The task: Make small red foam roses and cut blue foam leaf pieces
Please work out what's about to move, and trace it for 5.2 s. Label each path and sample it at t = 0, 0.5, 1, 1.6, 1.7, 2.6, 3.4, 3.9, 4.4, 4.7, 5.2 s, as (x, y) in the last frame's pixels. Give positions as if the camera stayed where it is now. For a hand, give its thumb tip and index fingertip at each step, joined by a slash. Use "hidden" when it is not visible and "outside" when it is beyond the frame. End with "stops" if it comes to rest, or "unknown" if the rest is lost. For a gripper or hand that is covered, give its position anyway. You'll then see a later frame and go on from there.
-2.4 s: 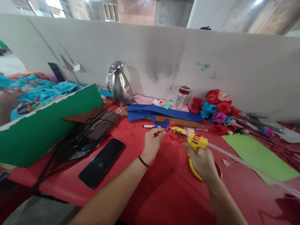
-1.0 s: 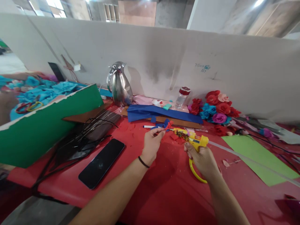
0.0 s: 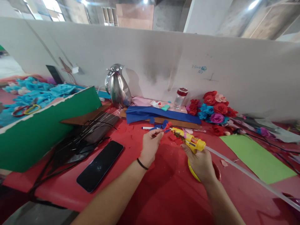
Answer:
yellow hot glue gun: (191, 141) (178, 145) (195, 141) (192, 140) (193, 140) (192, 140) (192, 140) (190, 141) (199, 140) (223, 142) (218, 145)
right hand: (183, 144)/(182, 144) (183, 148)/(179, 147) (184, 144)/(184, 150) (183, 141)/(185, 154) (184, 141)/(185, 153) (183, 143)/(181, 142) (183, 143)/(180, 141) (181, 144)/(181, 142) (188, 141)/(190, 150) (209, 141)/(215, 149) (211, 141)/(211, 143)

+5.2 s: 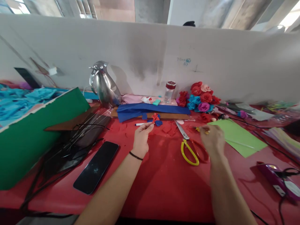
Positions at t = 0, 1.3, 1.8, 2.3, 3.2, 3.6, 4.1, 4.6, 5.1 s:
yellow hot glue gun: (206, 131) (212, 137) stops
small red foam rose on a stem: (156, 117) (158, 120) (157, 121) (157, 124) (158, 124) (157, 123) (156, 122) (163, 122) (167, 127)
left hand: (155, 125)/(152, 124) (159, 129)/(155, 129) (161, 131)/(158, 131) (165, 134)/(163, 135) (166, 134)/(165, 136) (165, 133)/(162, 135) (167, 132)/(162, 132) (163, 129)/(162, 133) (169, 133)/(168, 136)
right hand: (199, 128)/(200, 130) (174, 137)/(171, 138) (171, 134)/(169, 136) (171, 129)/(172, 132) (167, 132)/(167, 134) (167, 132)/(167, 134) (167, 132)/(167, 131) (169, 130)/(170, 131) (169, 132)/(170, 133)

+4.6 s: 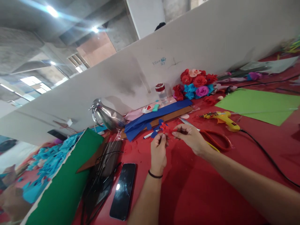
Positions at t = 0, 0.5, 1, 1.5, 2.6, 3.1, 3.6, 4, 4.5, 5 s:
small red foam rose on a stem: (164, 127) (168, 131) (170, 130) (171, 131) stops
left hand: (166, 134)/(168, 138) (172, 136)/(173, 139) (173, 136)/(175, 138) (174, 137)/(176, 139) (168, 136)/(168, 141) (169, 137)/(167, 135) (169, 137)/(168, 138) (169, 138)/(170, 135) (170, 137)/(171, 135) (171, 138)/(173, 139)
right hand: (171, 133)/(174, 133) (170, 136)/(173, 135) (172, 134)/(175, 136) (172, 135)/(172, 135) (171, 138)/(171, 140) (171, 136)/(171, 135) (176, 134)/(176, 127) (176, 132)/(172, 131) stops

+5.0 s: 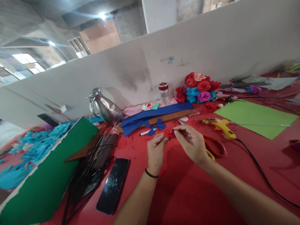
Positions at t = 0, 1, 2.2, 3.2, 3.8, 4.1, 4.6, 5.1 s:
left hand: (169, 139)/(171, 139) (172, 138)/(171, 137) (168, 136)/(165, 137) (170, 139)/(164, 136) (169, 137)/(165, 137) stops
right hand: (176, 132)/(174, 132) (175, 131)/(174, 131) (177, 128)/(177, 127) (170, 134)/(172, 136) stops

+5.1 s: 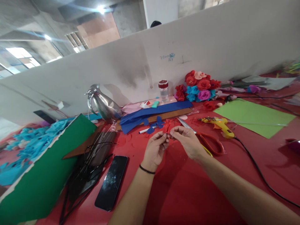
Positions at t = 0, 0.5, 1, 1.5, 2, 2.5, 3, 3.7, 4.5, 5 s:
small red foam rose on a stem: (167, 127) (168, 128) (168, 129) (172, 137) (171, 136) (172, 134) (168, 127) (173, 131) (168, 129) (165, 128)
left hand: (169, 136)/(166, 136) (169, 136)/(165, 133) (169, 135)/(165, 133) (167, 138)/(169, 133) (164, 140)/(170, 135) (165, 141)/(172, 136) (166, 135)/(162, 134) (169, 137)/(169, 136) (162, 135)/(166, 132) (164, 134)/(163, 132)
right hand: (170, 132)/(171, 135) (171, 132)/(172, 133) (169, 135)/(171, 135) (172, 135)/(167, 131) (172, 135)/(167, 133) (174, 130)/(172, 132) (179, 129)/(175, 122) (178, 130)/(173, 130) (172, 131)/(172, 134) (178, 125)/(179, 133)

